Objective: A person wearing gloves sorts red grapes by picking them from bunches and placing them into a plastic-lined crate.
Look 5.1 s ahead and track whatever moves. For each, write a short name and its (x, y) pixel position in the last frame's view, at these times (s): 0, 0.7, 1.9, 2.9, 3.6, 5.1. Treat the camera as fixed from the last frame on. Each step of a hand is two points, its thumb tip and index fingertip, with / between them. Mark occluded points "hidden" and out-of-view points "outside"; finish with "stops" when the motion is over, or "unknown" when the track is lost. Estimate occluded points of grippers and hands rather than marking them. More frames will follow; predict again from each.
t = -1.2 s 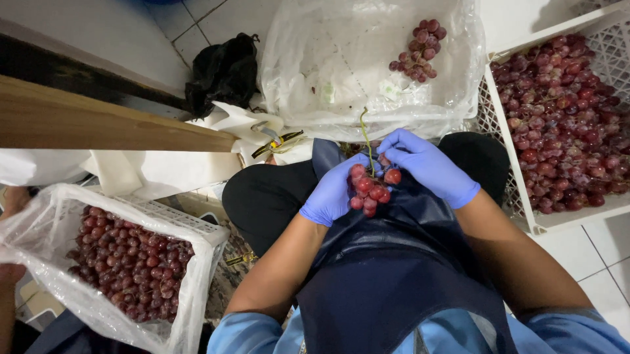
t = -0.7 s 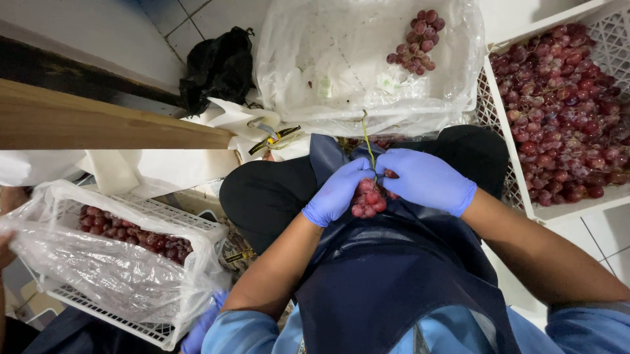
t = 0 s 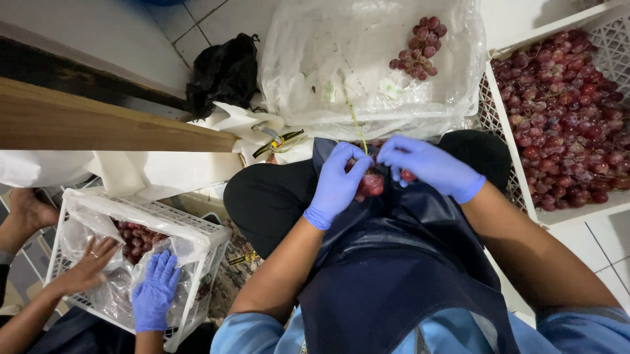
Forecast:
red grape bunch with long green stem: (368, 181) (371, 182) (386, 199) (385, 201) (395, 190) (399, 182)
small handful of loose red grapes: (407, 175) hidden (434, 136) hidden hidden hidden
left hand: (369, 162)/(367, 165) (369, 173)/(364, 165) (391, 198)/(389, 189) (386, 179)/(375, 172) (401, 179)/(400, 180) (395, 151)/(401, 175)
right hand: (387, 155)/(386, 160) (375, 169)/(381, 170) (431, 120)/(423, 115) (385, 196)/(389, 178) (398, 172)/(401, 171) (442, 162)/(432, 159)

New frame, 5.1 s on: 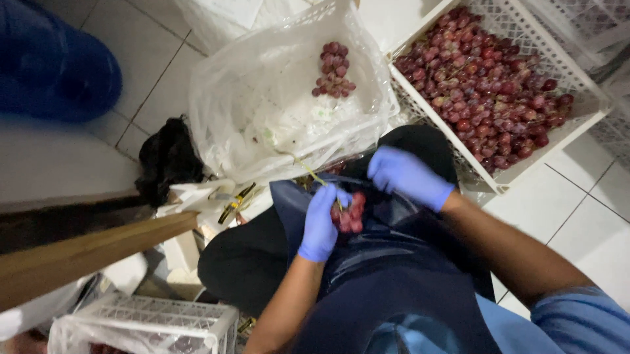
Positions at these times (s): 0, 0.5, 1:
left hand: (332, 184)/(346, 204) (330, 177)/(336, 176) (352, 206)/(345, 198)
right hand: (383, 172)/(373, 172) (346, 208)/(340, 178) (348, 216)/(352, 205)

